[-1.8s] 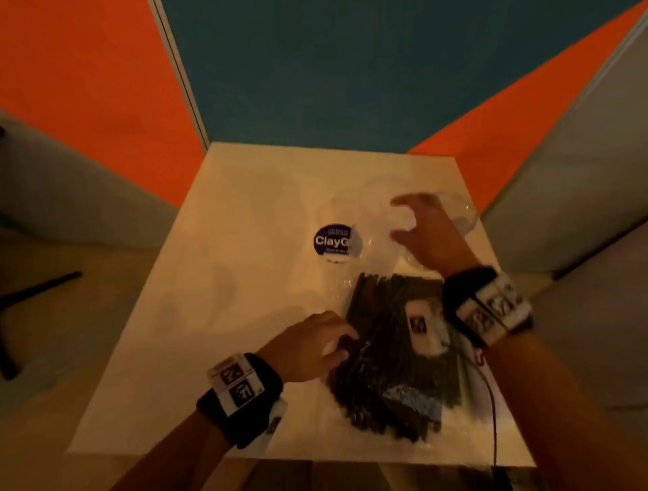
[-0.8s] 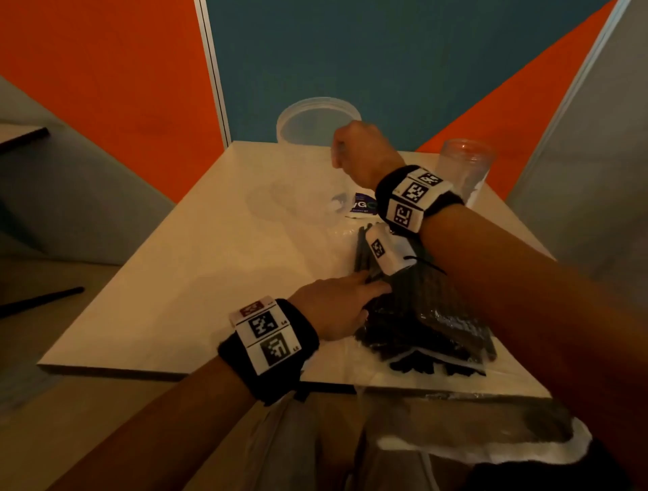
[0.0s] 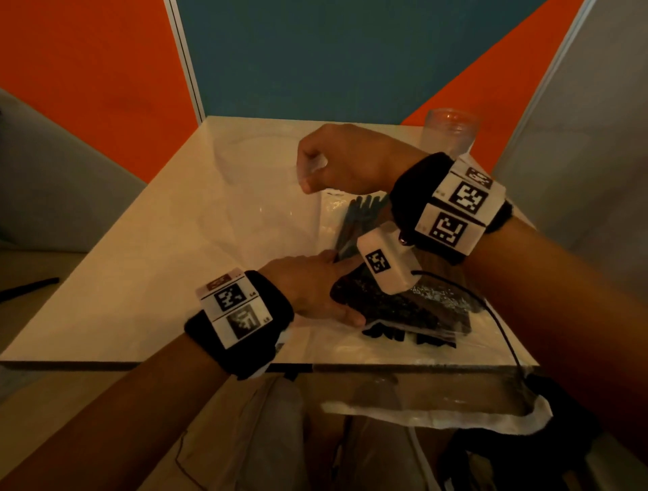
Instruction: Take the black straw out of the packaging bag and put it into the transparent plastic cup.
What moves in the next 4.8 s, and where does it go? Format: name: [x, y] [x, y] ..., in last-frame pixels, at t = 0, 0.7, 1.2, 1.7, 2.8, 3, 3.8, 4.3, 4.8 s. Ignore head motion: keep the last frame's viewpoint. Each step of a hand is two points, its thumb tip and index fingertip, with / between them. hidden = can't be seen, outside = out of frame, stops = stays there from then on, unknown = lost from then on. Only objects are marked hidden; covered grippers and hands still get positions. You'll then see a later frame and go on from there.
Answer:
clear packaging bag of black straws: [405, 289] [410, 251] [419, 259] [412, 255] [404, 271] [399, 268] [385, 260] stops
bunch of black straws: hidden hidden hidden hidden [432, 247] [432, 245] [429, 197] [413, 193] [400, 175]
left hand: [366, 322]/[365, 255] [382, 289]/[398, 271] [391, 262]/[413, 254] [370, 276]/[402, 245] [375, 248]/[408, 199] [358, 254]/[383, 212] [429, 240]/[419, 141] [447, 208]/[428, 158] [418, 172]/[411, 165]
right hand: [303, 184]/[300, 183] [395, 312]/[368, 319] [374, 298]/[358, 281] [370, 300]/[352, 289] [421, 260]/[407, 239] [427, 261]/[412, 241] [417, 122]/[410, 128] [399, 118]/[397, 127] [376, 119]/[432, 83]

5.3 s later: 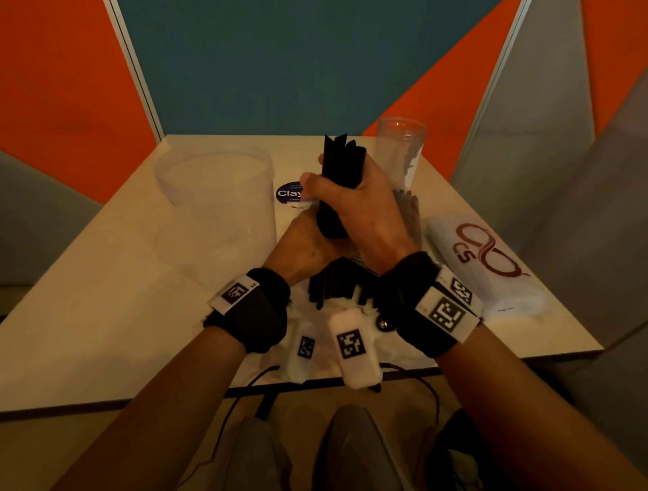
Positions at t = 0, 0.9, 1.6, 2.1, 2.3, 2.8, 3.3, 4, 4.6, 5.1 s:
large transparent plastic cup: [221, 211] [241, 221] [235, 205] [234, 206] [234, 209] [245, 216] [234, 208] stops
clear packaging bag of black straws: [354, 278] [354, 278] [354, 278] [354, 278] [354, 278] [354, 278] [368, 249] [365, 252] [368, 252] [362, 277]
bunch of black straws: [338, 208] [334, 87] [251, 161] [243, 174] [224, 187] stops
bunch of black straws: hidden hidden hidden hidden hidden hidden hidden hidden [334, 289] [324, 219]
left hand: [357, 238]/[353, 223] [265, 176]/[245, 159] [270, 189]/[248, 179] [272, 189]/[241, 175] [272, 188]/[242, 172] [272, 186]/[253, 162] [318, 252]/[326, 249] [317, 248]/[325, 244] [353, 311]/[371, 229] [351, 223]/[365, 211]
right hand: [306, 176]/[322, 167] [356, 4]/[361, 28] [231, 109]/[253, 103] [232, 133]/[257, 104] [230, 124]/[246, 89] [321, 165]/[311, 169] [341, 285]/[313, 266] [329, 279]/[312, 267] [327, 299]/[316, 292] [336, 222]/[348, 168]

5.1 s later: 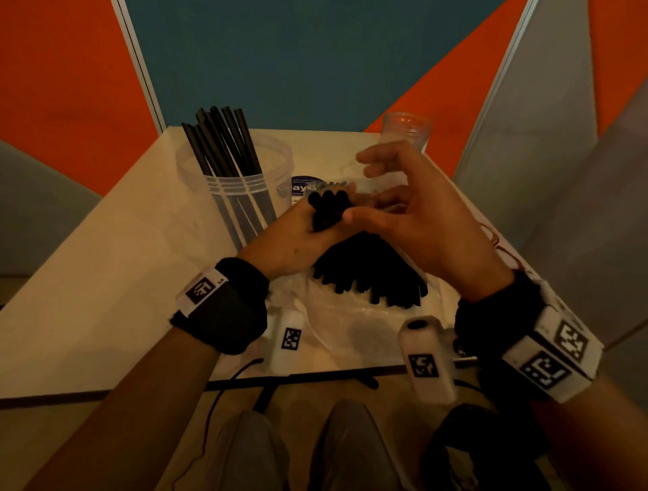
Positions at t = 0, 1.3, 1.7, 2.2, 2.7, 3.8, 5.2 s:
clear packaging bag of black straws: [367, 265] [367, 265] [367, 265] [367, 265] [367, 265] [367, 265] [372, 242]
bunch of black straws: [330, 211] [354, 195] [350, 207] [360, 223] [354, 211] [269, 127] hidden
left hand: [357, 215]/[372, 203] [366, 244]/[353, 193] [377, 242]/[368, 199] [367, 277]/[369, 213] [370, 253]/[372, 231] [272, 184]/[243, 137] [326, 238]/[337, 234]
right hand: [343, 212]/[356, 158] [349, 158]/[352, 132] [339, 164]/[359, 129] [336, 197]/[337, 187] [329, 187]/[324, 199] [234, 83]/[247, 96] [355, 285]/[319, 276]

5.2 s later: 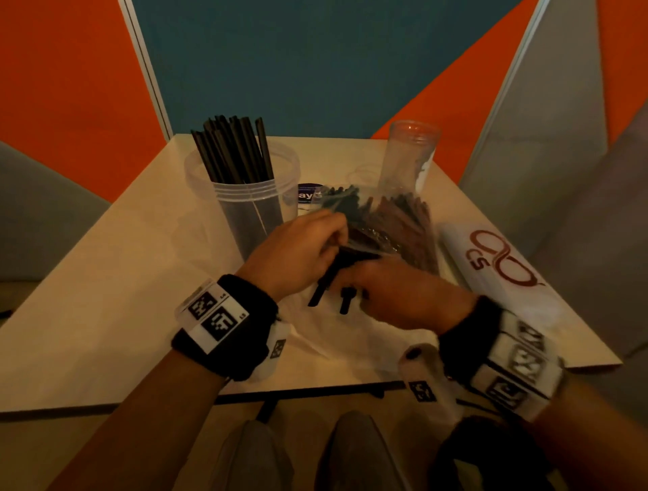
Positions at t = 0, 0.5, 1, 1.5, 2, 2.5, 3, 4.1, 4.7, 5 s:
large transparent plastic cup: [248, 202] [248, 202] [248, 202] [248, 202] [248, 202] [248, 202] [248, 202] [248, 202] [258, 216] [256, 216]
clear packaging bag of black straws: [380, 253] [378, 254] [379, 256] [380, 258] [375, 273] [387, 277] [376, 275] stops
bunch of black straws: hidden hidden hidden [338, 283] [371, 252] [387, 218] [358, 213] [368, 210] [302, 49] [279, 128]
left hand: [333, 249]/[344, 245] [333, 241]/[341, 240] [338, 242]/[346, 240] [335, 246]/[344, 246] [338, 246]/[347, 236] [345, 275]/[377, 210] [385, 232]/[383, 233] [400, 247]/[394, 214] [269, 165]/[259, 172] [272, 168]/[238, 142]
right hand: [362, 297]/[326, 287] [329, 289]/[311, 271] [330, 285]/[312, 274] [340, 303]/[325, 294] [357, 255]/[347, 237] [387, 175]/[383, 176] [349, 157]/[396, 56] [349, 159]/[349, 167] outside [261, 58]/[271, 83]

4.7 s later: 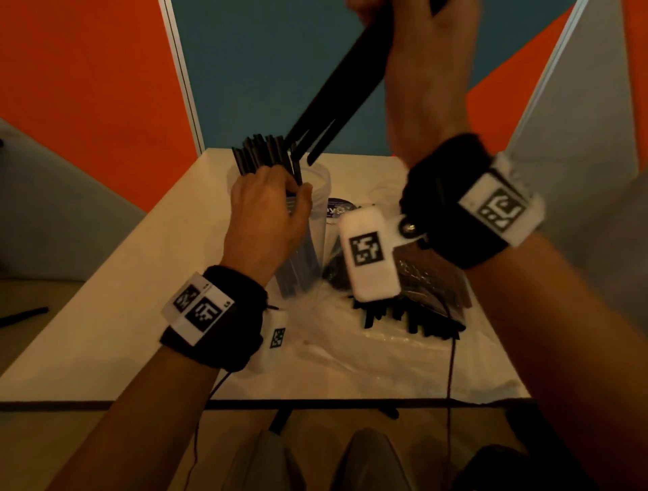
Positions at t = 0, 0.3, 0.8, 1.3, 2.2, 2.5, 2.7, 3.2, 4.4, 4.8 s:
large transparent plastic cup: [292, 229] [289, 228] [286, 226] [289, 226] [284, 216] stops
clear packaging bag of black straws: [405, 289] [405, 289] [405, 289] [405, 289] [405, 274] [406, 273] [406, 272] [410, 276] [401, 292] [401, 292]
bunch of black straws: [349, 81] [319, 148] [289, 181] hidden hidden hidden hidden hidden hidden hidden
bunch of black straws: hidden hidden hidden hidden hidden hidden hidden [370, 283] [389, 226] [389, 249]
left hand: [305, 181]/[295, 187] [308, 184]/[277, 160] [310, 185]/[277, 154] [310, 185]/[279, 159] [360, 262]/[375, 255] [361, 266]/[376, 258] [362, 265]/[377, 257] [360, 264]/[372, 257] [413, 223]/[422, 230] [415, 269]/[415, 255]
right hand: [393, 9]/[387, 22] [305, 86]/[313, 107] [278, 143]/[296, 99] [297, 147]/[292, 108] [361, 309]/[340, 289] [358, 302]/[343, 286] [363, 306]/[347, 290] [372, 313]/[349, 296] [360, 217]/[371, 192] [365, 209]/[369, 196]

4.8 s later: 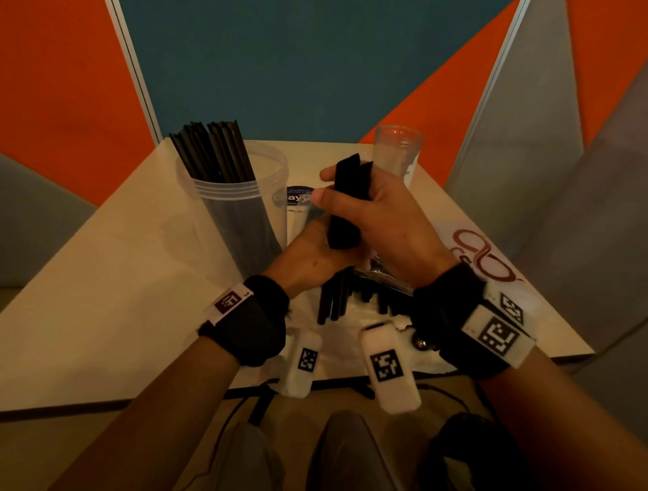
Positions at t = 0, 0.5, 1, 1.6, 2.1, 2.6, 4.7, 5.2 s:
large transparent plastic cup: [237, 207] [237, 207] [246, 216] [241, 215] [239, 213] [236, 204] stops
clear packaging bag of black straws: [373, 283] [373, 283] [373, 283] [373, 283] [373, 283] [373, 283] [367, 250] [361, 256]
bunch of black straws: [344, 231] [365, 181] [276, 81] [250, 156] [240, 171] hidden hidden hidden
left hand: [371, 250]/[371, 236] [355, 229]/[341, 206] [276, 195]/[228, 161] [258, 177]/[209, 134] [258, 178]/[213, 138] [289, 213]/[280, 180] [342, 239]/[344, 239] [345, 292]/[370, 232]
right hand: [316, 192]/[321, 179] [351, 123]/[352, 131] [295, 4]/[293, 18] [226, 141]/[240, 75] [218, 109]/[223, 111] [323, 156]/[298, 160] [342, 275]/[346, 269] [357, 281]/[365, 295]

